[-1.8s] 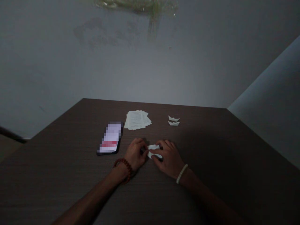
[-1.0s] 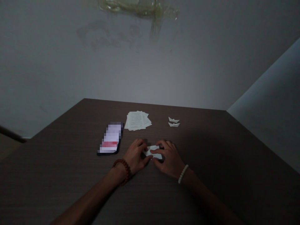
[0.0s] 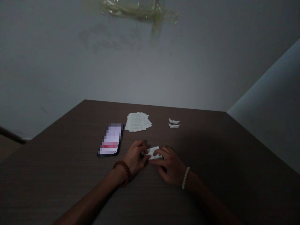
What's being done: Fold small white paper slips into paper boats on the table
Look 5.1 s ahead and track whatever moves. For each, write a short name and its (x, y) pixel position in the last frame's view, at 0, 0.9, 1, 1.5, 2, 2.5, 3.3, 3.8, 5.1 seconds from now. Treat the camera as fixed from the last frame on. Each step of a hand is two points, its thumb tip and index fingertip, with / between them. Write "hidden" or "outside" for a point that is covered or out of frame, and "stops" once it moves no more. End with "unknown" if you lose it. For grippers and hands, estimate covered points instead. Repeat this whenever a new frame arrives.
left hand: (148, 156)/(147, 155) (147, 155)/(147, 155) (147, 154)/(148, 154) (147, 152)/(148, 154) (147, 152)/(148, 153) (143, 155)/(149, 155) (140, 155)/(146, 154) (139, 155)/(144, 154) (145, 161)/(152, 159)
right hand: (160, 167)/(150, 164) (163, 172)/(152, 167) (162, 173)/(152, 167) (164, 177)/(153, 174) (162, 176)/(153, 173) (163, 176)/(154, 172) (161, 174)/(154, 172) (160, 173)/(154, 171) (162, 176)/(150, 164)

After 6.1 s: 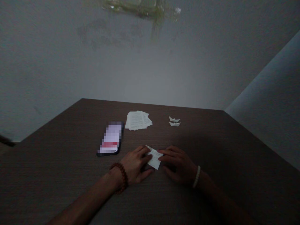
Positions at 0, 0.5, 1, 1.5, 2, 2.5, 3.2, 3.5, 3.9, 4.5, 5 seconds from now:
left hand: (151, 170)/(153, 160) (151, 165)/(153, 158) (152, 166)/(152, 161) (150, 166)/(152, 166) (148, 173)/(152, 172) (146, 176)/(155, 171) stops
right hand: (166, 167)/(159, 161) (166, 165)/(159, 158) (163, 159)/(159, 157) (161, 163)/(158, 163) (158, 160)/(160, 160) (157, 159)/(159, 158) (157, 158)/(159, 158) (157, 158)/(159, 158) (157, 157)/(159, 158) (157, 156)/(159, 152) (165, 169)/(155, 167)

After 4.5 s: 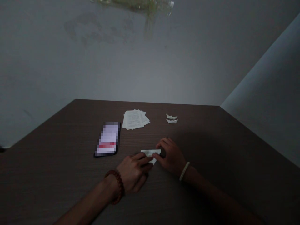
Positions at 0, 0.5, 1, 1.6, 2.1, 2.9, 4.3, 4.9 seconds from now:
left hand: (145, 176)/(154, 170) (145, 174)/(155, 170) (145, 174)/(154, 170) (146, 174)/(154, 171) (145, 175)/(152, 175) (144, 174)/(152, 174) (150, 159)/(151, 152) (149, 158)/(151, 153)
right hand: (156, 154)/(158, 150) (164, 167)/(155, 165) (164, 166)/(155, 165) (168, 162)/(161, 156) (166, 169)/(154, 164) (166, 167)/(155, 165) (155, 159)/(152, 150) (156, 158)/(153, 151)

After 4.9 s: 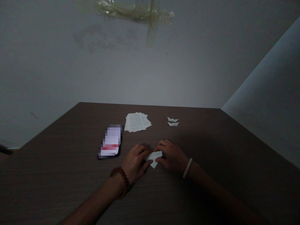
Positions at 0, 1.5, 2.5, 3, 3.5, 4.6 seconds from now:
left hand: (151, 160)/(152, 155) (151, 160)/(153, 155) (149, 158)/(147, 155) (147, 156)/(145, 155) stops

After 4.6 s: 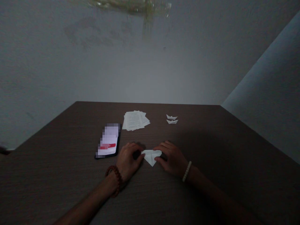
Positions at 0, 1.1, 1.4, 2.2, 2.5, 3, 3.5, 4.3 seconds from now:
left hand: (143, 154)/(143, 153) (145, 156)/(148, 155) (147, 155)/(148, 157) (145, 158)/(149, 159) (144, 161)/(150, 158) stops
right hand: (156, 159)/(153, 152) (155, 159)/(154, 154) (153, 156)/(153, 154) (156, 156)/(153, 157) (159, 158)/(152, 157) (163, 160)/(156, 156) (163, 160)/(160, 157) (163, 161)/(157, 156)

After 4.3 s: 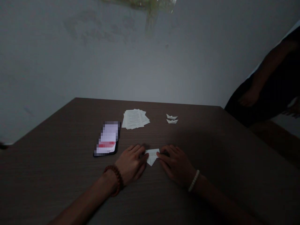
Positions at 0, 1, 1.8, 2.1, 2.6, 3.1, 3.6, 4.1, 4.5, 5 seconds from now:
left hand: (145, 162)/(149, 158) (149, 163)/(155, 158) (147, 163)/(153, 158) (145, 165)/(147, 161) (146, 165)/(147, 162) (147, 166)/(146, 165) (144, 157)/(146, 156) (144, 154)/(145, 154) stops
right hand: (162, 161)/(157, 155) (161, 164)/(153, 161) (160, 164)/(153, 161) (161, 164)/(154, 162) (162, 164)/(153, 161) (160, 167)/(150, 160) (166, 158)/(160, 155) (155, 158)/(157, 153) stops

